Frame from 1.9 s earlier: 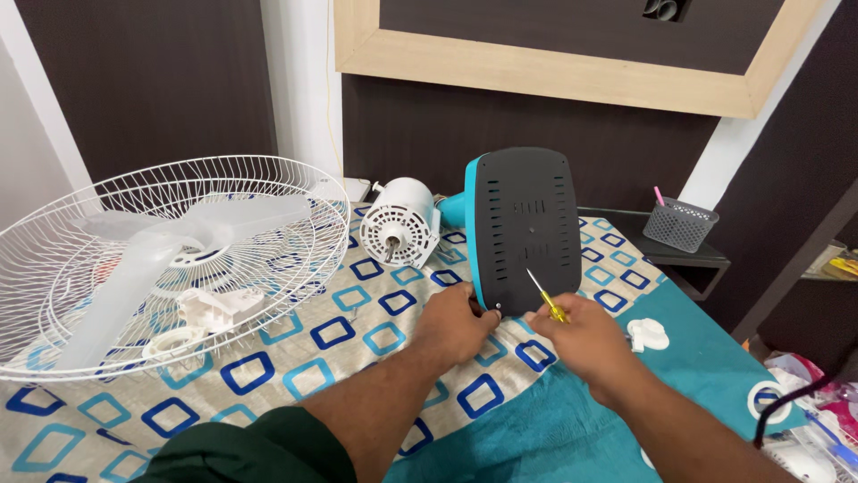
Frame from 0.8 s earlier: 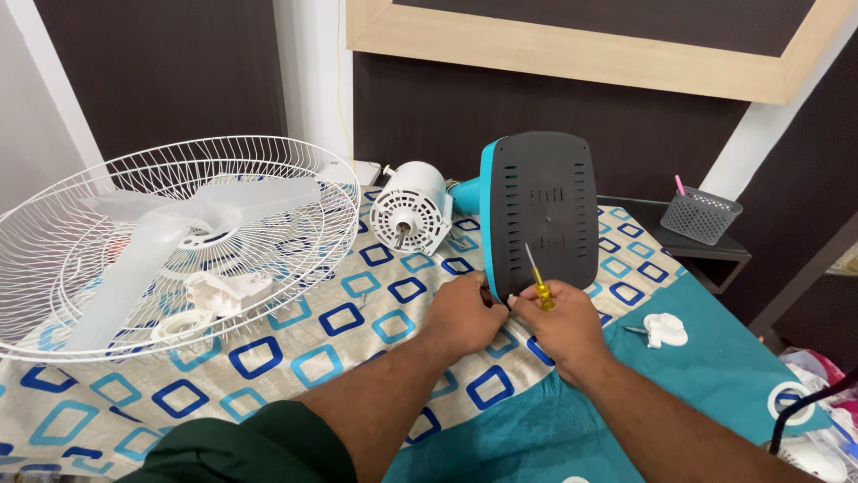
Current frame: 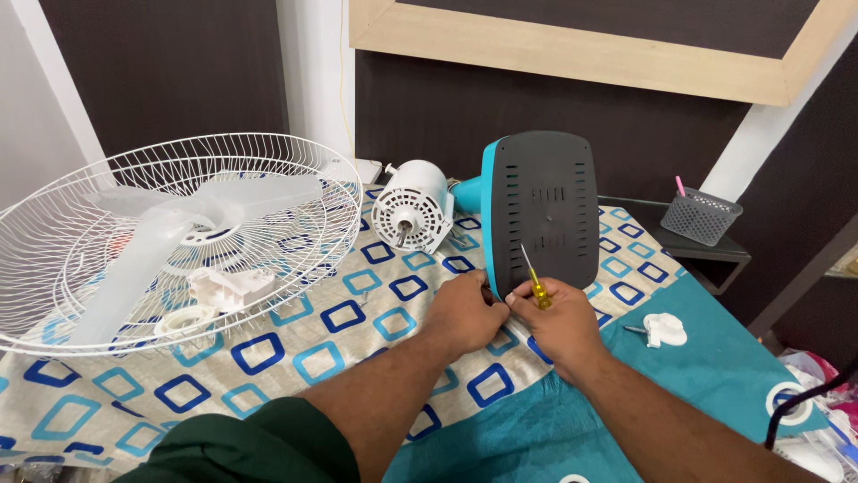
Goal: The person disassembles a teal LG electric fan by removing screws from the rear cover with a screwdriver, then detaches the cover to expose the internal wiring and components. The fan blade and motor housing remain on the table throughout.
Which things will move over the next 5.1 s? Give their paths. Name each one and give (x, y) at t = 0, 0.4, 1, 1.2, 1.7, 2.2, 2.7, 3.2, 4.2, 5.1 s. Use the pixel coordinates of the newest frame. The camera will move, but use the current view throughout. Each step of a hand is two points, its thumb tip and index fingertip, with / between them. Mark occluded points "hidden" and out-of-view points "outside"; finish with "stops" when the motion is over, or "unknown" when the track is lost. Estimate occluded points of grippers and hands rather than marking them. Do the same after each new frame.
yellow-handled screwdriver: (535, 279) (533, 283) (536, 280) (535, 282) (534, 281) (534, 283) (542, 282) (537, 287) (544, 284) (590, 326)
left hand: (504, 310)/(491, 303) (508, 308)/(493, 305) (506, 309)/(492, 303) (504, 312)/(490, 304) (504, 309)/(494, 304) (504, 311)/(496, 302) (496, 305)/(485, 274) (513, 319)/(511, 299) (366, 303)/(355, 288) (472, 243)/(459, 225)
right hand: (508, 300)/(510, 300) (508, 304)/(511, 303) (508, 302)/(514, 305) (509, 299)/(512, 305) (508, 300)/(513, 293) (507, 298)/(509, 297) (522, 299)/(519, 301) (516, 303)/(512, 306) (549, 291)/(530, 291) (576, 286)/(594, 275)

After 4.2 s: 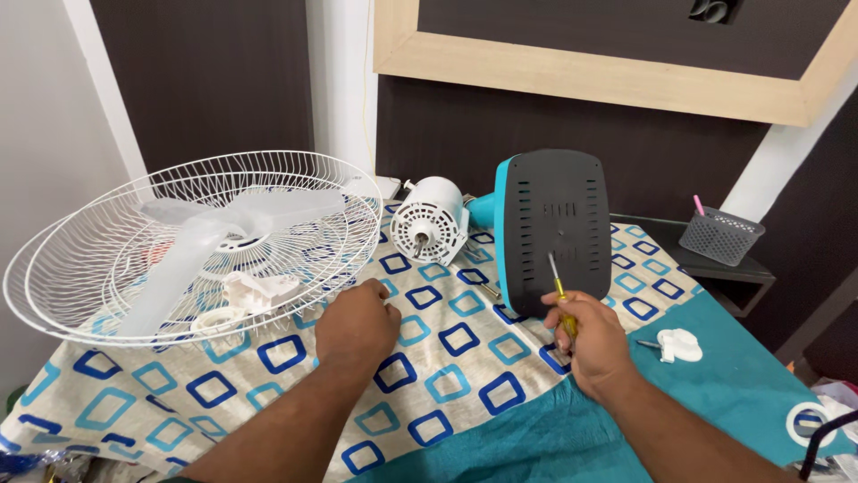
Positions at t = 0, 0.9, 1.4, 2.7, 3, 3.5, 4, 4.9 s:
yellow-handled screwdriver: (560, 294) (606, 334) stops
black vented base cover: (556, 232) (556, 232) (560, 233) (571, 238) (567, 247) (671, 242) (699, 263) (650, 275)
teal fan base with white motor: (496, 219) (496, 219) (504, 223) (518, 225) (509, 217) (554, 232) (554, 233) (543, 230)
left hand: (391, 309)/(381, 295) (492, 254)/(479, 237) (507, 267)/(501, 230) (537, 276)/(494, 230) (511, 257)/(498, 228) (526, 288)/(486, 243) (517, 295)/(496, 247) (487, 263)/(479, 250)
right hand: (566, 302)/(547, 301) (592, 298)/(610, 288) (586, 245)/(590, 232) (593, 237)/(583, 246) (600, 251)/(614, 264) (728, 280)/(718, 270) (744, 283)/(737, 273) (619, 287)/(624, 300)

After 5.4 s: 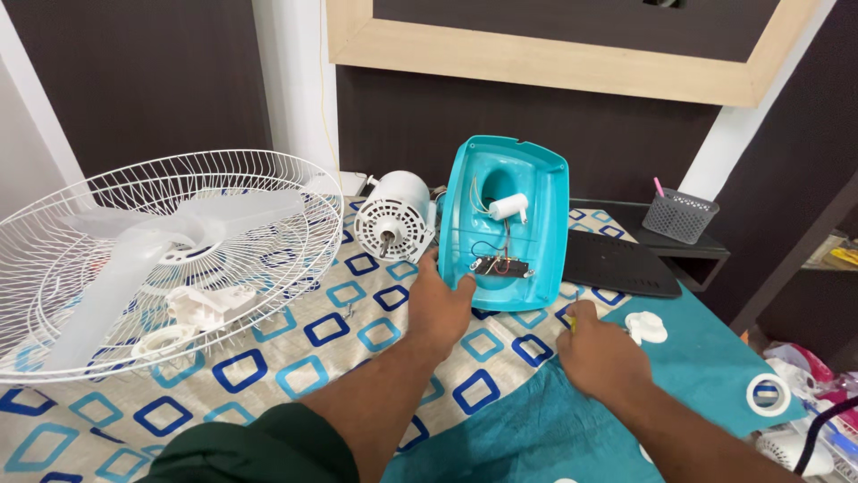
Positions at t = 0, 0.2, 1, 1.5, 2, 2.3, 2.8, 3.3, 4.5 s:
yellow-handled screwdriver: (574, 319) (581, 313) (485, 316) (488, 305) (492, 303) (497, 289) (481, 274) (481, 277) (488, 280)
left hand: (470, 278)/(444, 253) (471, 275)/(454, 261) (469, 283)/(451, 268) stops
right hand: (567, 335)/(578, 313) (574, 326)/(591, 301) (485, 298)/(470, 308) (493, 295)/(482, 299) (495, 294)/(484, 300) (503, 274)/(496, 295) (501, 277)/(514, 286) (498, 264)/(530, 288) (504, 263)/(523, 288)

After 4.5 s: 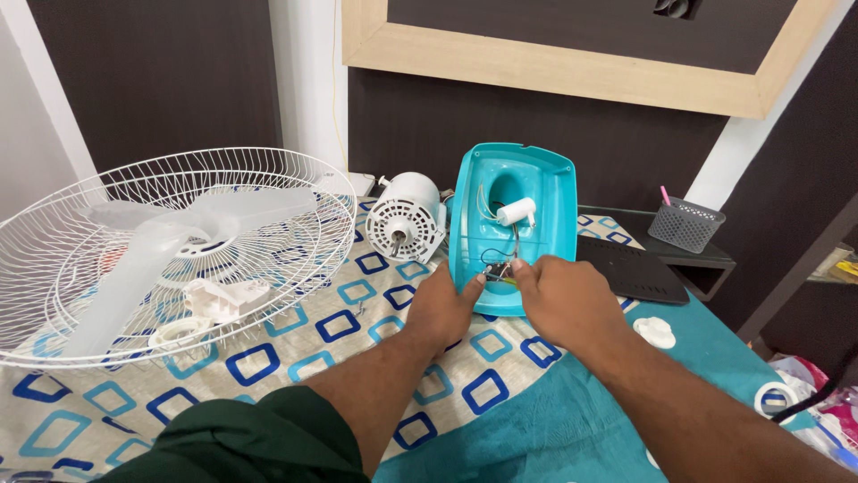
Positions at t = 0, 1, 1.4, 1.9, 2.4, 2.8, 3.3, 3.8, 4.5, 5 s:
yellow-handled screwdriver: (505, 280) (517, 278) (514, 279) (517, 279) (517, 279) (515, 278) (515, 278) (516, 282) (517, 282) (589, 278)
left hand: (481, 278)/(464, 274) (479, 275)/(465, 270) (478, 275)/(464, 272) (481, 278)/(466, 272) (478, 272)/(464, 273) (478, 273)/(464, 270) (479, 272)/(463, 271) (479, 274)/(465, 271) (479, 276)/(463, 273) (477, 289)/(437, 242)
right hand: (517, 265)/(535, 291) (508, 283)/(517, 272) (505, 283)/(512, 270) (511, 288)/(514, 268) (502, 288)/(516, 255) (503, 284)/(514, 251) (510, 287)/(515, 247) (513, 289)/(522, 245) (527, 290)/(534, 278) (560, 284)/(581, 292)

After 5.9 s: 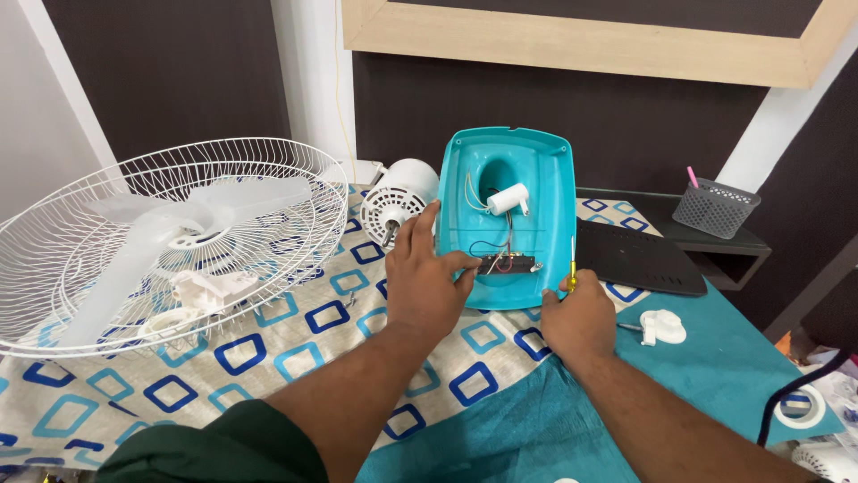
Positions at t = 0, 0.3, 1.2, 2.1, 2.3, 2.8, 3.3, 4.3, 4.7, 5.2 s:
yellow-handled screwdriver: (572, 270) (571, 271) (571, 270) (571, 270) (570, 269) (568, 269) (571, 267) (580, 268) (562, 270) (556, 312)
small metal screw: (479, 264) (478, 264) (476, 263) hidden hidden (349, 298) (345, 304) hidden hidden hidden
left hand: (472, 278)/(474, 269) (475, 276)/(469, 268) (474, 279)/(477, 256) (477, 256)/(461, 253) (470, 251)/(457, 243) (362, 297)/(356, 296) (362, 311)/(347, 292) (487, 283)/(464, 238) (484, 282)/(461, 244) (485, 282)/(461, 245)
right hand: (547, 292)/(567, 287) (545, 294)/(565, 288) (546, 293)/(565, 287) (545, 296)/(565, 289) (546, 293)/(565, 288) (545, 295)/(564, 287) (545, 293)/(566, 285) (549, 286)/(572, 289) (560, 285)/(547, 281) (545, 292)/(536, 291)

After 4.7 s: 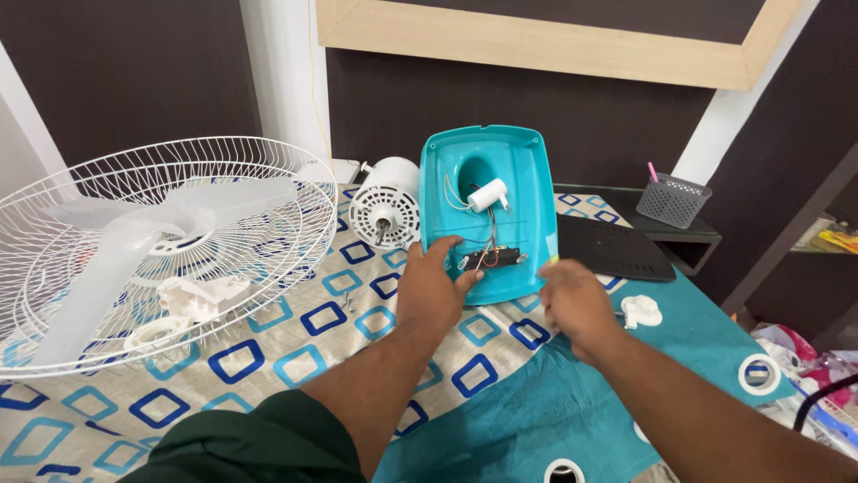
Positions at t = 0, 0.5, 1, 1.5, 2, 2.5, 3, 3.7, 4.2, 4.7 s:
yellow-handled screwdriver: (552, 262) (549, 301) (552, 276) (544, 264) (537, 263) (540, 266) (549, 246) (541, 244) (533, 245) (546, 245)
right hand: (551, 276)/(538, 273) (539, 283)/(529, 282) (550, 268)/(549, 275) (551, 259)/(559, 272) (548, 251)/(560, 267) (548, 270)/(554, 272) (524, 259)/(529, 271) (522, 255)/(527, 270) (524, 259)/(534, 253) (522, 256)/(533, 264)

